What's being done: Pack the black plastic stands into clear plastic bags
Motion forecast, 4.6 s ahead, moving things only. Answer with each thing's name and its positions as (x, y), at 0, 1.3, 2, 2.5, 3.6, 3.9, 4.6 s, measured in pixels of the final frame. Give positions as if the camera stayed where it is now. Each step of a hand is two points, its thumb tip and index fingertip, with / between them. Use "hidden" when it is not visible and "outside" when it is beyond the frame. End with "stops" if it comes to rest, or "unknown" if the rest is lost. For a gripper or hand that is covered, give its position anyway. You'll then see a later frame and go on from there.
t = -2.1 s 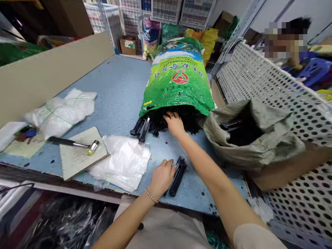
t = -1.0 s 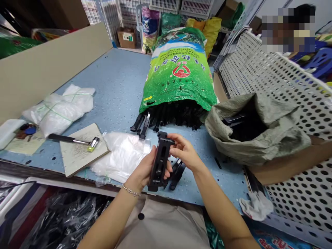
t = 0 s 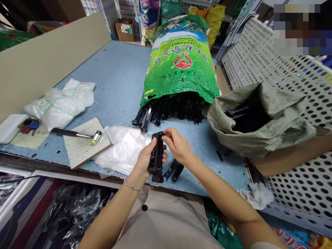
black plastic stand: (157, 156) (191, 158) stops
black plastic stand: hidden (158, 145) (153, 151) (177, 163) stops
black plastic stand: hidden hidden hidden (165, 117) (148, 156) (165, 160) (166, 147)
left hand: (156, 137)/(163, 142) (163, 134)/(164, 136) (153, 141)/(152, 134) (155, 139)/(156, 135) (153, 148)/(148, 142) (165, 153)/(162, 147) (172, 145)/(171, 140)
right hand: (163, 138)/(163, 137) (170, 143)/(171, 147) (160, 142)/(162, 149) (170, 119)/(161, 123) (163, 130)/(164, 131) (172, 111)/(176, 104) (172, 142)/(173, 139)

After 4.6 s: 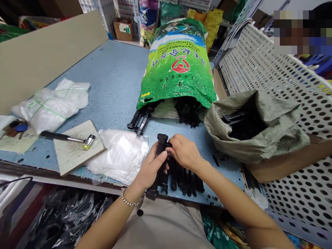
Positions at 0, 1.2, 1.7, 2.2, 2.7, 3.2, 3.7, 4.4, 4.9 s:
black plastic stand: (164, 181) (164, 181) (164, 181) (164, 181) (164, 181) (164, 181) (164, 181) (164, 181) (159, 156)
black plastic stand: (159, 165) (151, 166) (151, 158) (137, 148) (128, 142) (128, 158) (132, 171) (102, 185) hidden
clear plastic bag: hidden hidden hidden (118, 154) (114, 154) (115, 152) (115, 154) (105, 177) hidden
left hand: (167, 153)/(166, 146) (151, 151)/(152, 154) (131, 157)/(129, 157) (121, 154)/(118, 157) (107, 156)/(109, 156) (105, 159)/(110, 143) (107, 160)/(112, 146) (100, 207)/(113, 186) (107, 206)/(99, 217)
right hand: (167, 149)/(168, 145) (181, 160)/(180, 150) (151, 176)/(151, 170) (141, 162)/(137, 159) (132, 149)/(131, 150) (136, 160)/(127, 170) (146, 170)/(133, 184) (132, 189)/(130, 175) (164, 166)/(168, 161)

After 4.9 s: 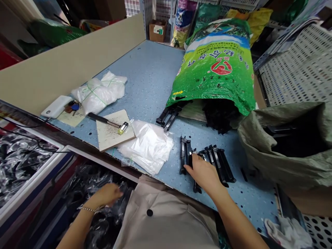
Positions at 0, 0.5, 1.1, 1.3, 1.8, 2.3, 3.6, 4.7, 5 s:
black plastic stand: (199, 173) (199, 173) (199, 173) (199, 173) (199, 173) (193, 171) (156, 131) (157, 132) (151, 136)
black plastic stand: (186, 154) (186, 151) (159, 153) (163, 146) hidden hidden hidden hidden hidden
clear plastic bag: hidden (152, 145) (149, 147) (153, 146) (113, 188) hidden hidden hidden hidden
left hand: (131, 187)/(124, 194) (153, 142)/(150, 145) (139, 141)/(145, 136) (146, 150)/(155, 138) (120, 204)/(126, 194) (137, 181)/(129, 190) (140, 139)/(135, 136) (142, 141)/(135, 140) (144, 142)/(142, 142)
right hand: (187, 165)/(191, 161) (190, 160)/(186, 153) (165, 158)/(163, 160) (164, 153)/(160, 154) (181, 170)/(176, 165) (201, 180)/(202, 179) (156, 139)/(155, 140) (158, 141)/(156, 142) (154, 144)/(152, 146)

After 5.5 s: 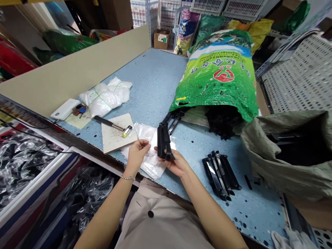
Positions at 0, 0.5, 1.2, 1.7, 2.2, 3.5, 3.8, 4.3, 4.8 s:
black plastic stand: (216, 177) (216, 177) (216, 177) (216, 177) (193, 172) (176, 157) (177, 159) (170, 159) (172, 154)
black plastic stand: (164, 141) (158, 134) (155, 153) hidden hidden hidden hidden hidden hidden
clear plastic bag: (151, 149) (148, 147) (150, 152) (111, 194) hidden hidden hidden hidden hidden
left hand: (150, 146)/(148, 143) (144, 143)/(140, 137) (140, 155)/(148, 139) (116, 210)/(120, 200) (132, 191)/(124, 197) (154, 148)/(151, 146) (155, 146)/(151, 144) (155, 148)/(150, 146) (142, 147)/(148, 139)
right hand: (164, 151)/(161, 150) (157, 144)/(157, 144) (156, 159)/(154, 161) (184, 173)/(179, 164) (197, 181)/(185, 177) (178, 166)/(175, 166) (179, 168)/(172, 168) (180, 165)/(176, 154) (173, 163)/(171, 163)

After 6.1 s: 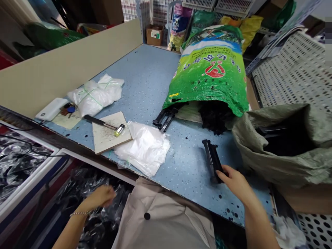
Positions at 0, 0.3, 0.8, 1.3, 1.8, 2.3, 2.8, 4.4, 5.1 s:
black plastic stand: (214, 162) (176, 154) (149, 133) (148, 151) (150, 152) (146, 166) (149, 172) hidden hidden
black plastic stand: (165, 119) (165, 119) (165, 119) (165, 119) (165, 119) (165, 119) (165, 119) (191, 124) (197, 159)
clear plastic bag: hidden (149, 145) (144, 147) (145, 147) (144, 144) (142, 149) hidden hidden hidden
left hand: (122, 194)/(111, 201) (156, 147)/(155, 150) (146, 141)/(146, 143) (135, 145)/(142, 136) (133, 155)/(141, 146) (139, 166)/(147, 146) (130, 152)/(129, 132) unknown
right hand: (216, 171)/(214, 170) (180, 162)/(177, 161) (154, 143)/(152, 144) (161, 163)/(153, 164) (164, 161)/(153, 161) (156, 166)/(151, 165) (168, 174)/(155, 179) (196, 129)/(194, 128) (200, 151)/(198, 149)

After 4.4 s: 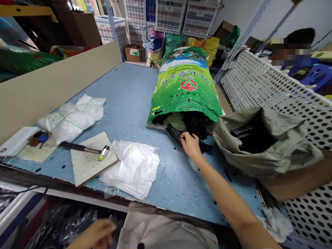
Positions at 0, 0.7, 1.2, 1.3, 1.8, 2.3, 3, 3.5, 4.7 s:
black plastic stand: (176, 136) (184, 173) (176, 169) (180, 181) (209, 198) stops
black plastic stand: (204, 147) (204, 147) (204, 147) (204, 147) (189, 160) (174, 163) (184, 187) stops
black plastic stand: hidden hidden hidden hidden hidden hidden (190, 129) (173, 165) (174, 186)
black plastic stand: hidden hidden hidden hidden hidden hidden hidden (193, 129) (178, 151)
right hand: (182, 139)/(180, 139) (187, 163)/(186, 160) (181, 175)/(181, 181) (189, 161)/(185, 161) (194, 151)/(186, 144) (181, 163)/(180, 167) (193, 129)/(191, 125) (188, 153)/(184, 148) (189, 150)/(178, 154)

